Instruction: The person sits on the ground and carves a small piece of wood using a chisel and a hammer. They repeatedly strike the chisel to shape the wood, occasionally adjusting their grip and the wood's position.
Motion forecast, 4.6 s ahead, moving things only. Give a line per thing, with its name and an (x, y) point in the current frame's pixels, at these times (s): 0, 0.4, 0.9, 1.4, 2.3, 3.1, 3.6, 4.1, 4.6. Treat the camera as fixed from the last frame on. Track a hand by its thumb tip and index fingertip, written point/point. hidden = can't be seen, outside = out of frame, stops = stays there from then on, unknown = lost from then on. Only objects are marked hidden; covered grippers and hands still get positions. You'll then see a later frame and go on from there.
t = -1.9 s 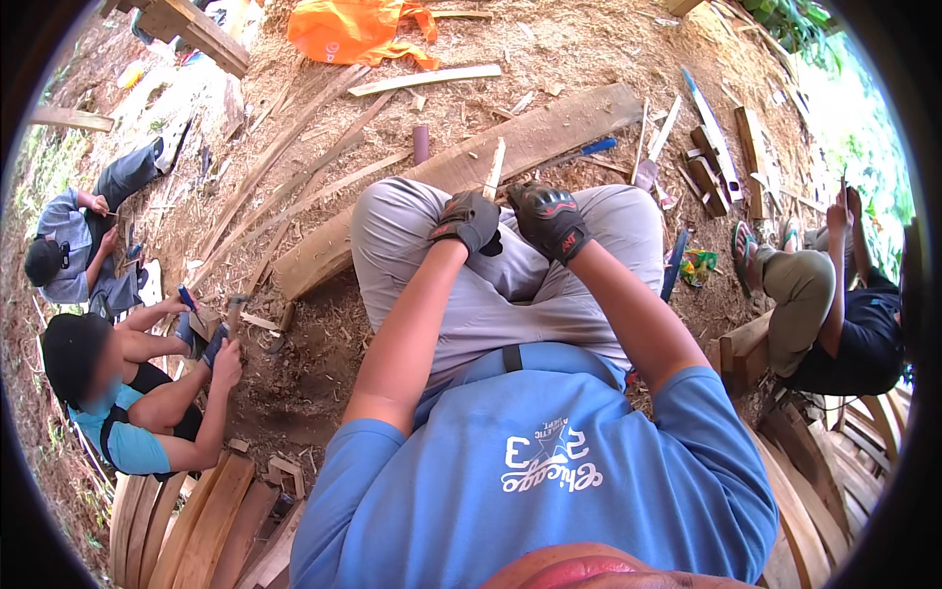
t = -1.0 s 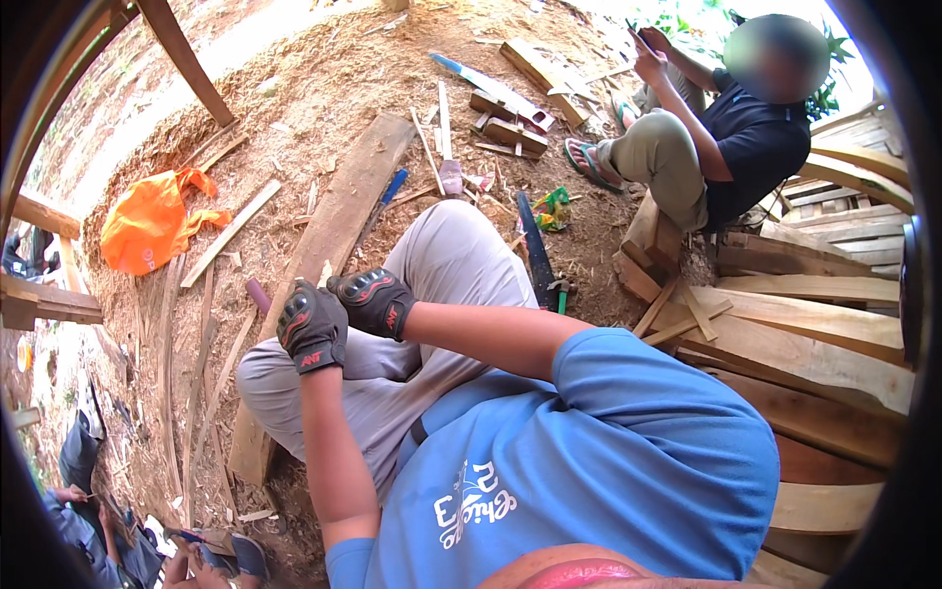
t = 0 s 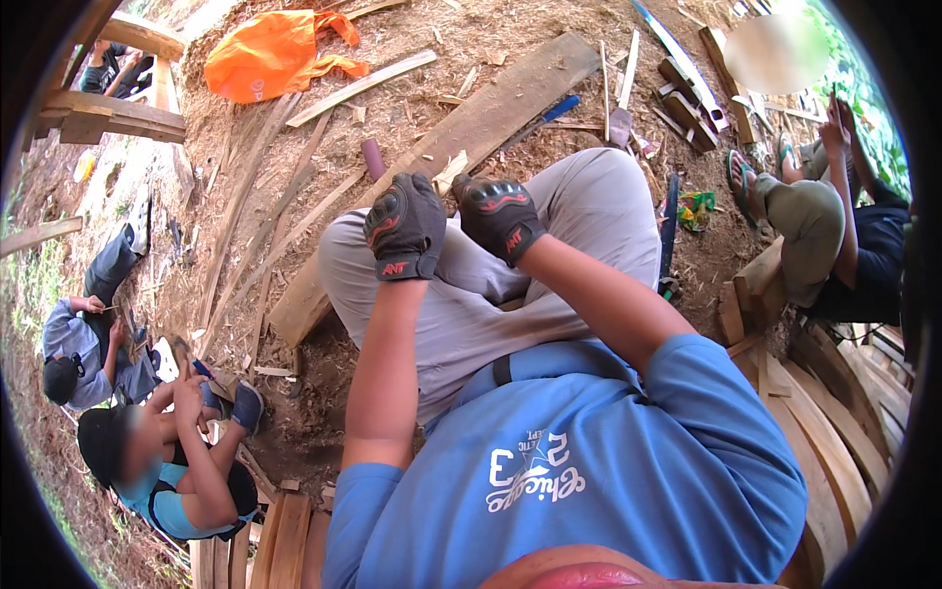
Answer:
carving knife with dark blade and wooden handle: (449, 178) (474, 174) (467, 173) (450, 174) (466, 164) (457, 165) (462, 166) (465, 164) (468, 162)
left hand: (418, 177)/(413, 196) (427, 171)/(420, 191) (421, 179)/(414, 198) (410, 177)/(405, 198) (407, 180)/(400, 197) (414, 178)/(408, 197) (411, 177)/(406, 197) (446, 176)/(435, 194) (448, 180)/(437, 198)
right hand: (468, 197)/(467, 194) (485, 180)/(487, 181) (478, 180)/(478, 179) (468, 184)/(467, 182) (483, 169)/(485, 170) (470, 171)/(473, 170) (480, 168)/(481, 166) (476, 172)/(480, 174) (483, 168)/(482, 165)

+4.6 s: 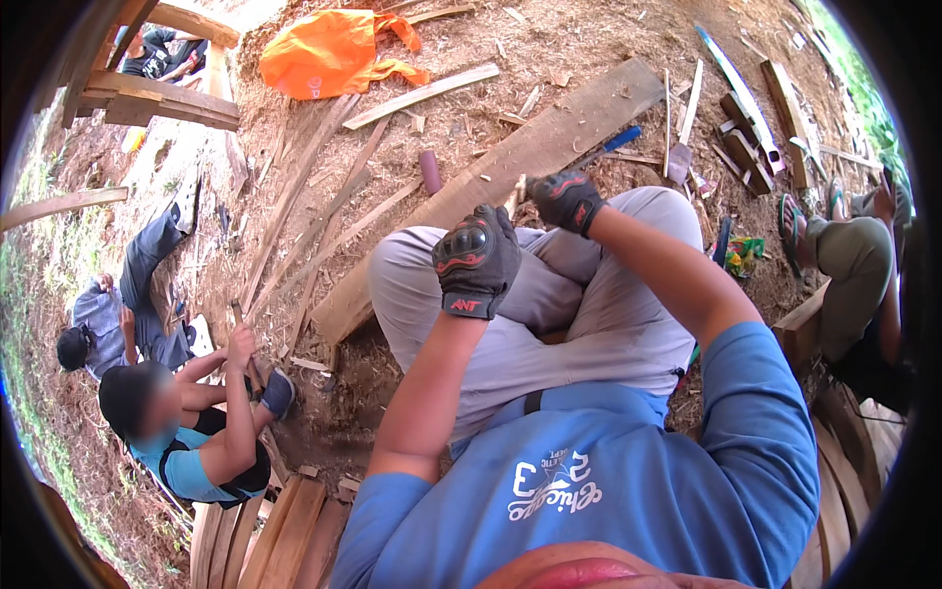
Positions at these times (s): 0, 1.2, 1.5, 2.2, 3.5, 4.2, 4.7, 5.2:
thin pale wooden strip: (511, 203) (459, 218) (444, 248) (462, 237) (482, 207) (478, 211) (477, 213) (483, 205)
carving knife with dark blade and wooden handle: (524, 187) (632, 145) (646, 141) (535, 209) (506, 198) (507, 204) (502, 204) (531, 213)
left hand: (503, 212)/(490, 229) (408, 288)/(395, 257) (392, 333)/(360, 314) (466, 242)/(437, 240) (487, 213)/(463, 218) (480, 225)/(457, 230) (476, 230)/(450, 230) (488, 272)/(491, 228)
right hand: (538, 195)/(538, 192) (643, 101)/(595, 102) (654, 95)/(596, 88) (549, 228)/(548, 226) (517, 214)/(515, 207) (521, 212)/(517, 205) (520, 217)/(513, 209) (519, 205)/(509, 216)

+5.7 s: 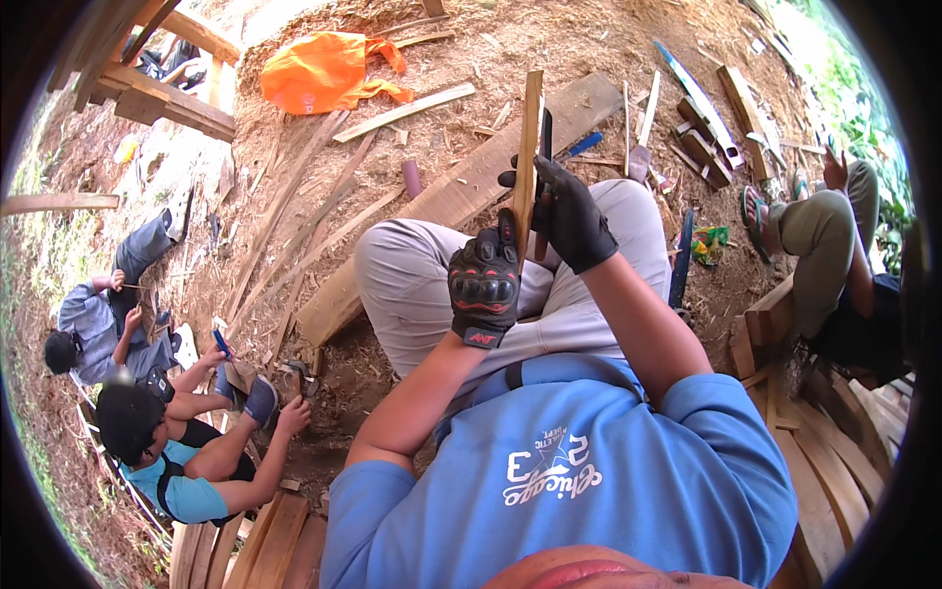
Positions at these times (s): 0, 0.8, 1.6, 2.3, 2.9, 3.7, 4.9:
thin pale wooden strip: (525, 169) (427, 222) (449, 211) (462, 207) (458, 204) (468, 206) (451, 215)
carving knife with dark blade and wooden handle: (543, 177) (477, 175) (470, 228) (469, 208) (464, 210) (478, 193) (474, 196)
left hand: (507, 250)/(504, 213) (405, 236)/(386, 230) (441, 232)/(419, 228) (466, 223)/(449, 228) (460, 221)/(444, 224) (475, 227)/(459, 228) (440, 222)/(423, 224)
right hand: (540, 161)/(516, 164) (476, 195)/(478, 187) (485, 249)/(483, 245) (484, 222)/(475, 213) (479, 220)/(471, 211) (488, 209)/(485, 206) (484, 198)/(484, 196)

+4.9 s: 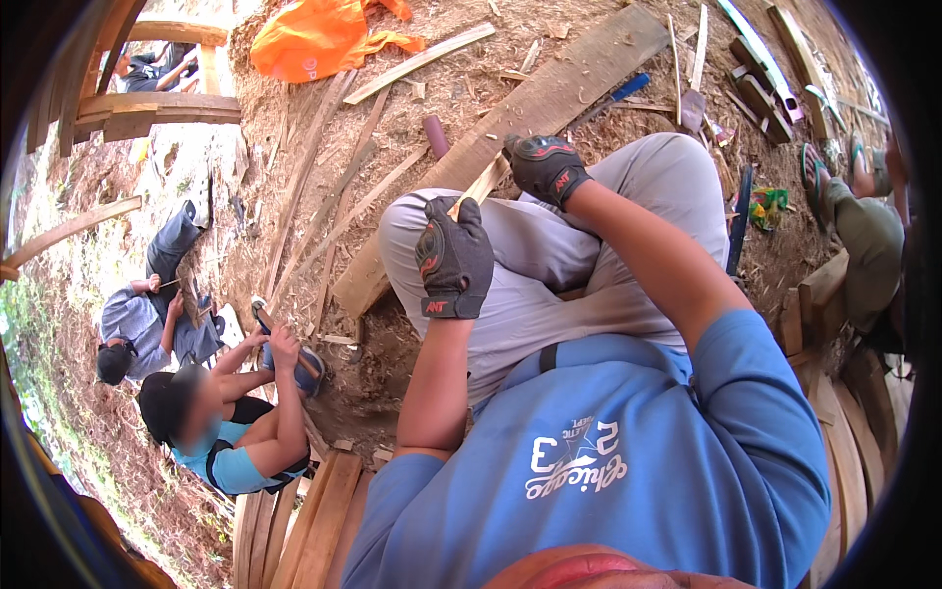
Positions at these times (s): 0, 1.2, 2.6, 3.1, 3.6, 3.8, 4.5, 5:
thin pale wooden strip: (478, 188) (468, 182) (462, 164) (477, 167) (470, 185) (475, 185) (477, 178) (479, 168)
carving knife with dark blade and wooden handle: (506, 153) (486, 169) (489, 164) (509, 163) (497, 178) (507, 171) (518, 161) (512, 138)
left hand: (466, 200)/(447, 200) (464, 181)/(445, 189) (462, 171)/(443, 159) (466, 180)/(450, 170) (462, 191)/(449, 187) (460, 204)/(450, 196) (466, 190)/(453, 190) (469, 183)/(451, 174)
right hand: (517, 156)/(517, 152) (503, 184)/(504, 181) (505, 183)/(507, 179) (517, 184)/(515, 181) (517, 187)/(517, 185) (520, 186)/(518, 181) (525, 178)/(523, 173) (524, 146)/(522, 142)

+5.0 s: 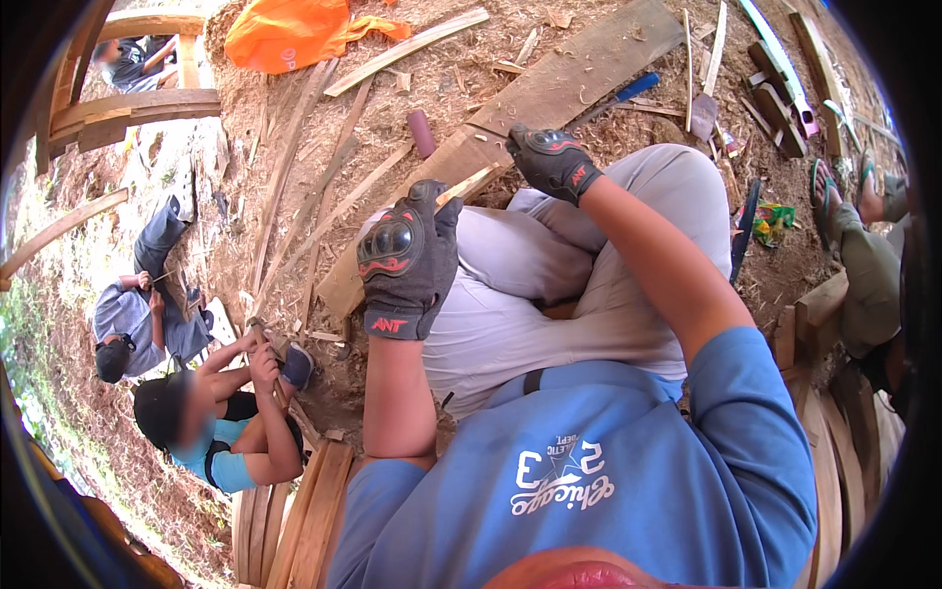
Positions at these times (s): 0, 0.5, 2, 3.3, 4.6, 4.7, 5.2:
thin pale wooden strip: (462, 187) (445, 188) (441, 187) (426, 183) (461, 309) (456, 325) (419, 405)
carving knife with dark blade and wooden handle: (503, 138) (481, 162) (490, 167) (481, 174) (562, 148) (559, 161) (559, 261)
left hand: (450, 205)/(432, 194) (436, 205)/(420, 191) (419, 205)/(404, 197) (398, 190)/(382, 203) (453, 356)/(431, 344) (464, 367)/(436, 358) (438, 419)/(410, 421)
right hand: (516, 149)/(514, 143) (502, 169)/(500, 163) (506, 180)/(507, 174) (495, 185)/(493, 177) (523, 118)/(531, 140) (511, 135)/(526, 150) (530, 288)/(529, 270)

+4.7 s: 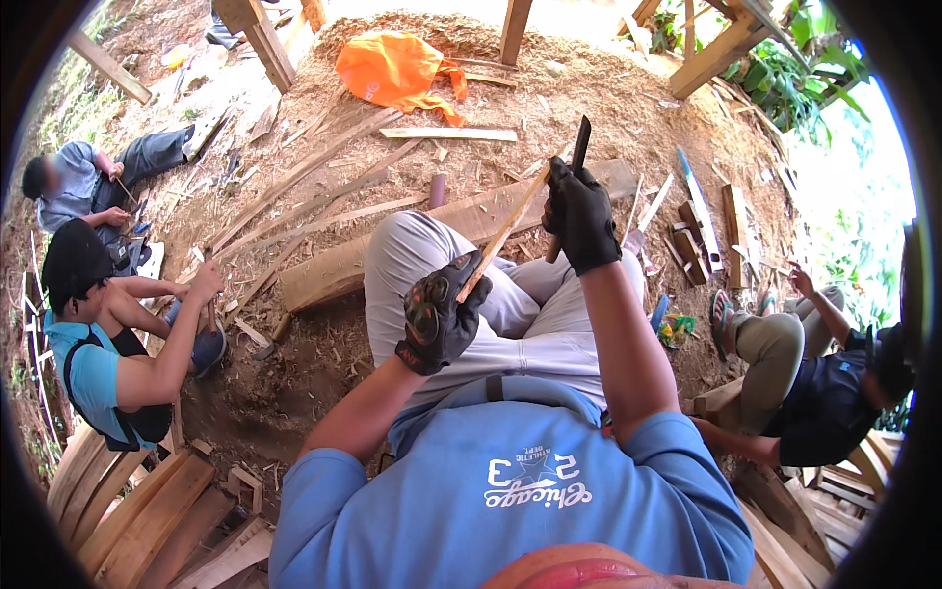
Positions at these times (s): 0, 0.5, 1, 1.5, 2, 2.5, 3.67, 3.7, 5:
thin pale wooden strip: (503, 233) (483, 250) (444, 273) (458, 276) (453, 253) (507, 274) (500, 259) (501, 258) (489, 266)
carving knife with dark blade and wooden handle: (571, 184) (569, 214) (607, 289) (598, 274) (561, 316) (611, 274) (502, 233) stops
left hand: (484, 280)/(475, 257) (457, 307)/(444, 289) (345, 315)/(379, 329) (347, 298)/(377, 316) (406, 237)/(415, 242) (499, 233)/(510, 242) (491, 233)/(500, 234) (491, 233)/(501, 234) (484, 231)/(492, 238)
right hand: (555, 163)/(556, 176) (548, 230)/(545, 228) (608, 271)/(583, 247) (597, 253)/(578, 253) (549, 303)/(535, 314) (610, 284)/(597, 282) (511, 244)/(511, 241) (511, 245)/(511, 242) (506, 233)/(507, 232)

